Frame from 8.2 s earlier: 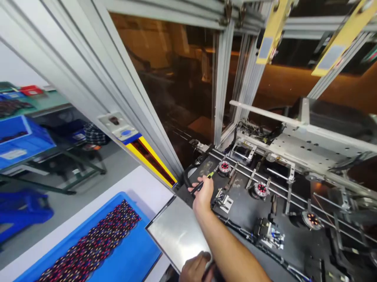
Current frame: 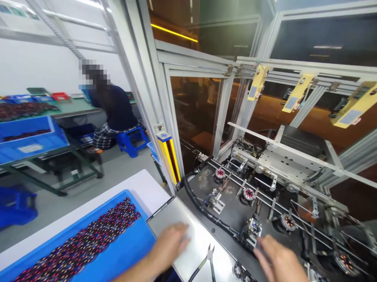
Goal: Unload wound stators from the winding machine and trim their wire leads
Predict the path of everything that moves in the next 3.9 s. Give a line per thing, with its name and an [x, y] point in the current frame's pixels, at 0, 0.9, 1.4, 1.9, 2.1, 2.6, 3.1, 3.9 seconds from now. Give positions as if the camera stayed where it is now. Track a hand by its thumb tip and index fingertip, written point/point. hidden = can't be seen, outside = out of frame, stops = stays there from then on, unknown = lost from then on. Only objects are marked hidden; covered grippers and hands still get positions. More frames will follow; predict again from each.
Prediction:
red wound stator: [220, 173] [220, 173] [221, 173] [221, 172] [199, 177] [182, 229] hidden hidden
red wound stator: [249, 193] [246, 193] [248, 195] [248, 210] [217, 256] [193, 238] stops
left hand: [190, 237]/[192, 231] [220, 178]/[222, 173] unknown
right hand: [257, 249]/[250, 241] [249, 198]/[247, 195] [249, 198]/[248, 194] [248, 217]/[244, 213] [220, 265]/[214, 261] [212, 256]/[202, 250] [357, 273]/[347, 262] [338, 268]/[336, 261]

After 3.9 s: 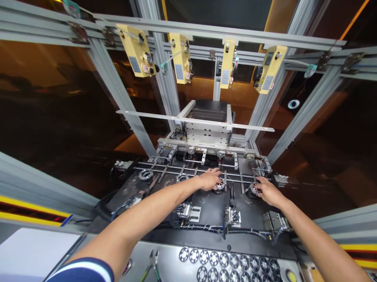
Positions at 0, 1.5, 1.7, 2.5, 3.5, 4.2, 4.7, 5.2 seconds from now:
copper wound stator: [219, 184] [162, 231] [89, 275] outside outside stops
copper wound stator: [256, 188] [259, 184] [240, 197] outside stops
unwound black stator: [184, 254] [184, 254] [184, 254] [181, 255] outside outside outside outside
left hand: [219, 188]/[222, 181] [147, 247]/[145, 219] outside/[78, 259] outside outside outside unknown
right hand: [256, 193]/[255, 190] [258, 186]/[260, 188] unknown

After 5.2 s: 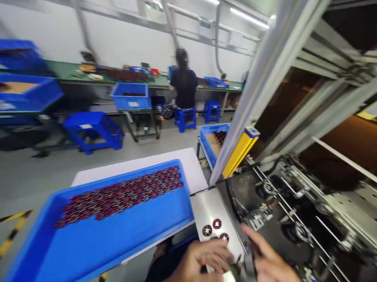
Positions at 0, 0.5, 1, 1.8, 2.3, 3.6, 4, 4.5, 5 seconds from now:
unwound black stator: [250, 262] [269, 187] [267, 189] [268, 188] [269, 191] stops
unwound black stator: hidden hidden hidden hidden outside outside outside [306, 236] [300, 230]
left hand: [220, 272]/[225, 257] [204, 240]/[200, 222] [209, 237]/[208, 225] [205, 256]/[206, 245] outside outside outside outside outside
right hand: [260, 239]/[250, 239] [267, 189]/[267, 187] [265, 189]/[265, 187] [269, 202]/[267, 192] outside outside outside [304, 237]/[302, 232] [296, 231]/[295, 226]

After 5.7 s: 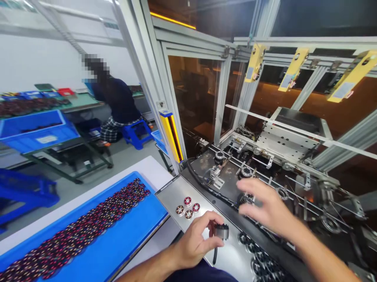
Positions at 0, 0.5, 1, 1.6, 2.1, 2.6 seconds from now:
unwound black stator: [221, 232] [244, 266] [266, 268] [279, 193] stops
unwound black stator: hidden hidden hidden outside [246, 280] [231, 240]
left hand: [222, 239]/[222, 225] [237, 272]/[242, 258] unknown
right hand: [239, 200]/[239, 185] [256, 276]/[246, 264] [277, 274]/[269, 279] [279, 195]/[278, 194] [278, 195]/[276, 192] [276, 193]/[275, 190]

